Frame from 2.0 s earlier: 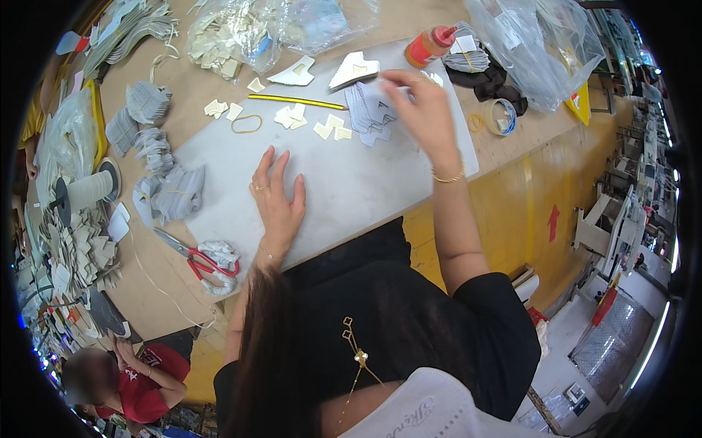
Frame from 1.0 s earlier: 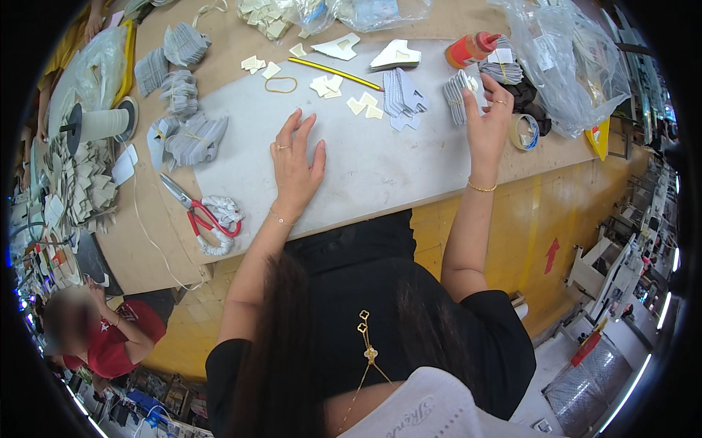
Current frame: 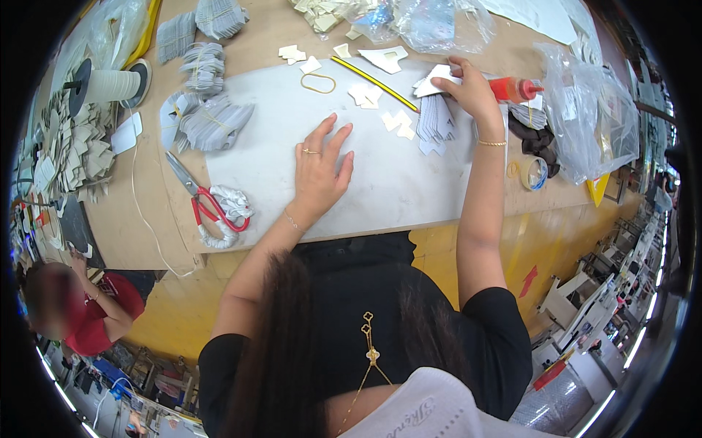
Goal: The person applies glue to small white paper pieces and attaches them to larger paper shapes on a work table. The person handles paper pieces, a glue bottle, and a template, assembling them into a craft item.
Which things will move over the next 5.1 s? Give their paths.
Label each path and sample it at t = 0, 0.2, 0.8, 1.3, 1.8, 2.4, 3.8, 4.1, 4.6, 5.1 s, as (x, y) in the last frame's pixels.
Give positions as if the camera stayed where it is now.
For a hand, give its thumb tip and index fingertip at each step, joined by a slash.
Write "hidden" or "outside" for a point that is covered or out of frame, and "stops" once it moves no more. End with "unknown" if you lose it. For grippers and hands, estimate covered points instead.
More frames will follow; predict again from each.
glue bottle with red label and nozzle: (508, 90) (508, 90) (508, 90) (508, 90) (508, 90) (508, 90) (531, 110) (505, 176) (459, 146) (503, 186)
small cream paper piece: hidden hidden hidden hidden hidden hidden (371, 127) (360, 150) (340, 154) (331, 146)
stack of white paper shapes: (434, 81) (436, 87) (449, 94) (429, 69) stops
right hand: (435, 79)/(451, 61) (437, 86)/(450, 75) (457, 102)/(462, 80) (428, 71)/(441, 60) (433, 75)/(457, 57) (469, 127)/(479, 115) (501, 131)/(518, 74) (455, 202)/(514, 118) (427, 184)/(456, 116) (458, 207)/(496, 136)

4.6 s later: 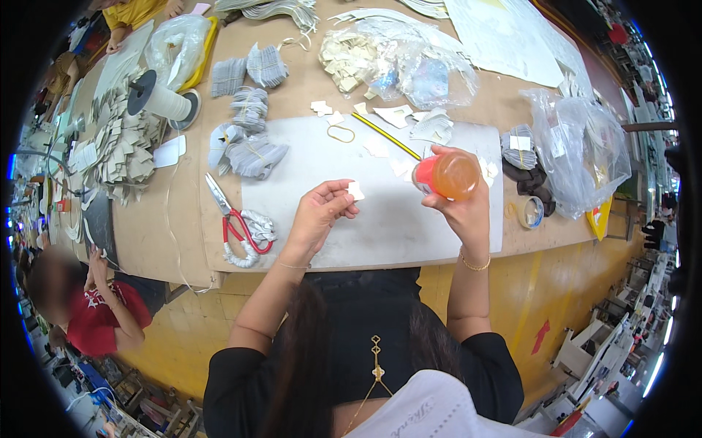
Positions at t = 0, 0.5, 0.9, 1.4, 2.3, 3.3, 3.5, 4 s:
glue bottle with red label and nozzle: (448, 175) (480, 197) (434, 182) (407, 174) (457, 122) (433, 115) (429, 116) (451, 106)
small cream paper piece: (355, 192) (349, 185) (355, 184) (357, 186) (374, 190) (368, 187) stops
left hand: (350, 196)/(353, 184) (346, 188)/(348, 185) (351, 189)/(353, 190) (353, 190)/(355, 191) (362, 196)/(365, 201) (362, 189)/(358, 189) stops
right hand: (422, 204)/(445, 153) (444, 213)/(474, 162) (412, 206)/(437, 158) (392, 192)/(410, 156) (519, 126)/(461, 82) (452, 105)/(435, 78) (430, 119)/(431, 86) (481, 118)/(462, 64)

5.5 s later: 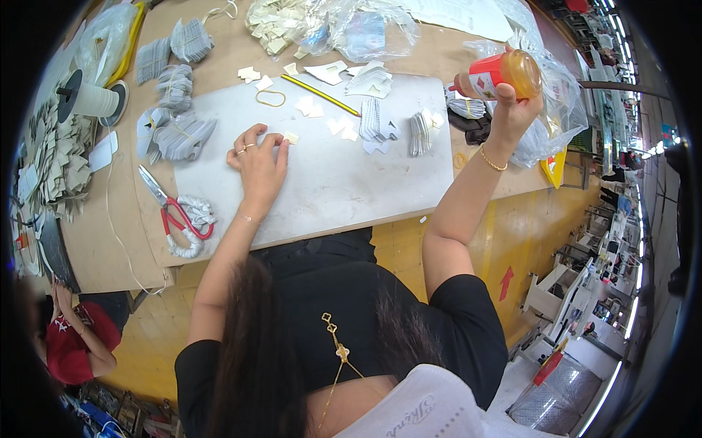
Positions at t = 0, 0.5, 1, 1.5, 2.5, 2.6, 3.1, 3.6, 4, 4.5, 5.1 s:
glue bottle with red label and nozzle: (499, 78) (511, 78) (521, 80) (498, 62) (459, 74) (452, 72) (429, 68) (410, 56) (409, 45) (411, 24) (384, 43)
small cream paper piece: (291, 139) (291, 138) (291, 139) (290, 148) (303, 157) (305, 157) (320, 162) (318, 159) (317, 156) (307, 151) (291, 156)
left hand: (285, 145)/(281, 143) (286, 145)/(282, 143) (285, 146)/(282, 144) (287, 155)/(281, 156) (295, 159)/(295, 147) (296, 160)/(297, 148) (307, 161)/(307, 154) unknown
right hand: (497, 85)/(513, 57) (520, 87)/(525, 56) (551, 89)/(535, 50) (521, 67)/(526, 36) (535, 107)/(478, 24) (525, 103)/(470, 24) (500, 85)/(443, 24) (479, 52)/(422, 17) (459, 48)/outside (370, 35)/(394, 7) (339, 68)/(385, 20)

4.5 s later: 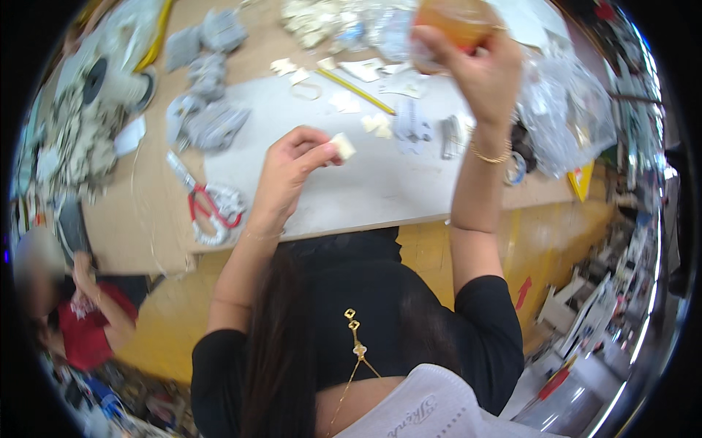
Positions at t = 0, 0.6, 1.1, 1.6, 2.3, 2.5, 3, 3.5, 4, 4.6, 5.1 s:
glue bottle with red label and nozzle: (452, 27) (425, 45) (388, 72) (402, 95) (408, 86) (407, 88) (415, 83) (415, 59) (417, 56) (418, 51) (422, 50)
small cream paper piece: (342, 147) (325, 150) (325, 154) (343, 157) (350, 150) (344, 149) (336, 144) (345, 153) (348, 151) stops
left hand: (329, 147)/(327, 142) (319, 147)/(320, 139) (320, 152)/(321, 143) (336, 155)/(340, 147) (343, 153)/(345, 143) (336, 149)/(338, 142) (327, 145)/(328, 136) (335, 156)/(335, 144) (337, 158)/(337, 145) stops
right hand: (412, 36)/(435, 9) (381, 67)/(426, 22) (361, 113)/(401, 30) (369, 133)/(395, 75) (385, 110)/(409, 53) (397, 113)/(407, 59) (470, 107)/(416, 40) (481, 47)/(421, 12) (482, 37)/(419, 10) (476, 30)/(417, 8) (485, 29)/(421, 6)

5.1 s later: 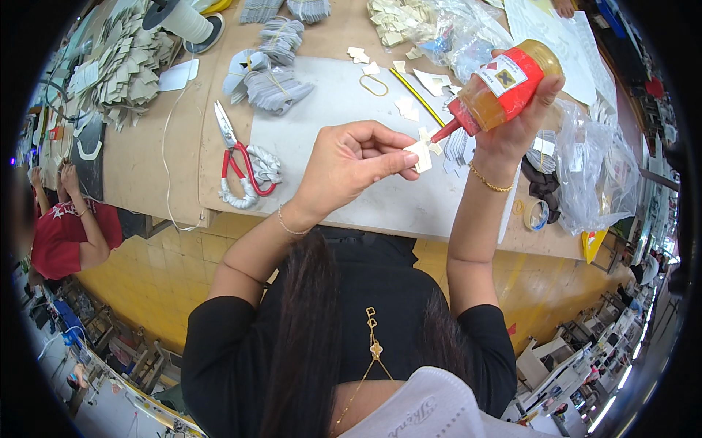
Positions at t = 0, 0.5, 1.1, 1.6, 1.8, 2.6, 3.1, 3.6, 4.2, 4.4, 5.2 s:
glue bottle with red label and nozzle: (506, 87) (507, 88) (501, 100) (538, 113) (524, 111) (498, 117) (509, 110) (504, 123) (518, 123) (516, 124) (501, 125)
small cream paper piece: (419, 155) (419, 156) (414, 151) (404, 134) (406, 136) (407, 133) (408, 134) (405, 129) (406, 133) (409, 134) (413, 143)
left hand: (409, 157)/(411, 146) (408, 160)/(409, 146) (407, 152)/(406, 140) (391, 134)/(390, 130) (394, 139)/(382, 138) (393, 137)/(381, 134) (393, 137)/(385, 137) (388, 133)/(390, 127) (394, 137)/(394, 134) (397, 141)/(396, 137) (405, 150)/(400, 141)
right hand: (565, 89)/(515, 47) (565, 99)/(515, 44) (550, 104)/(502, 68) (588, 111)/(528, 71) (590, 138)/(538, 70) (556, 137)/(515, 71) (573, 139)/(528, 65) (570, 142)/(507, 77) (580, 160)/(540, 88) (571, 166)/(544, 89) (557, 161)/(518, 85)

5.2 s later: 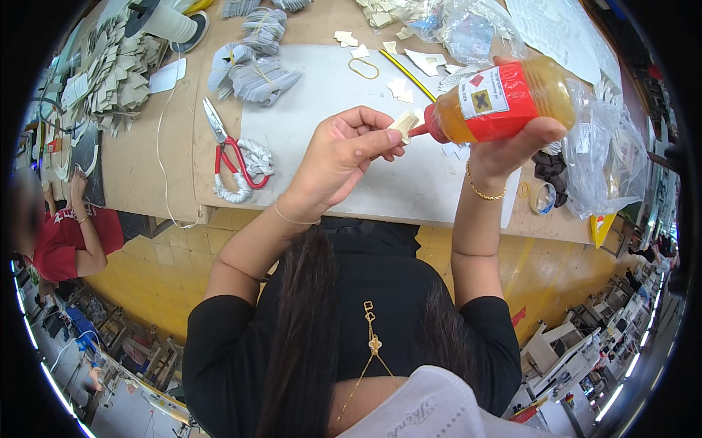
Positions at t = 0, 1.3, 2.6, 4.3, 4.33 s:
glue bottle with red label and nozzle: (497, 102) (548, 136) (515, 141) (520, 156) (521, 156)
left hand: (394, 134)/(390, 124) (391, 128)/(390, 131) (390, 123)/(383, 132) (330, 71)/(317, 54) (331, 70)/(319, 53)
right hand: (562, 141)/(515, 59) (599, 180)/(556, 100) (571, 199)/(521, 97) (575, 184)/(522, 121) (575, 183)/(522, 121)

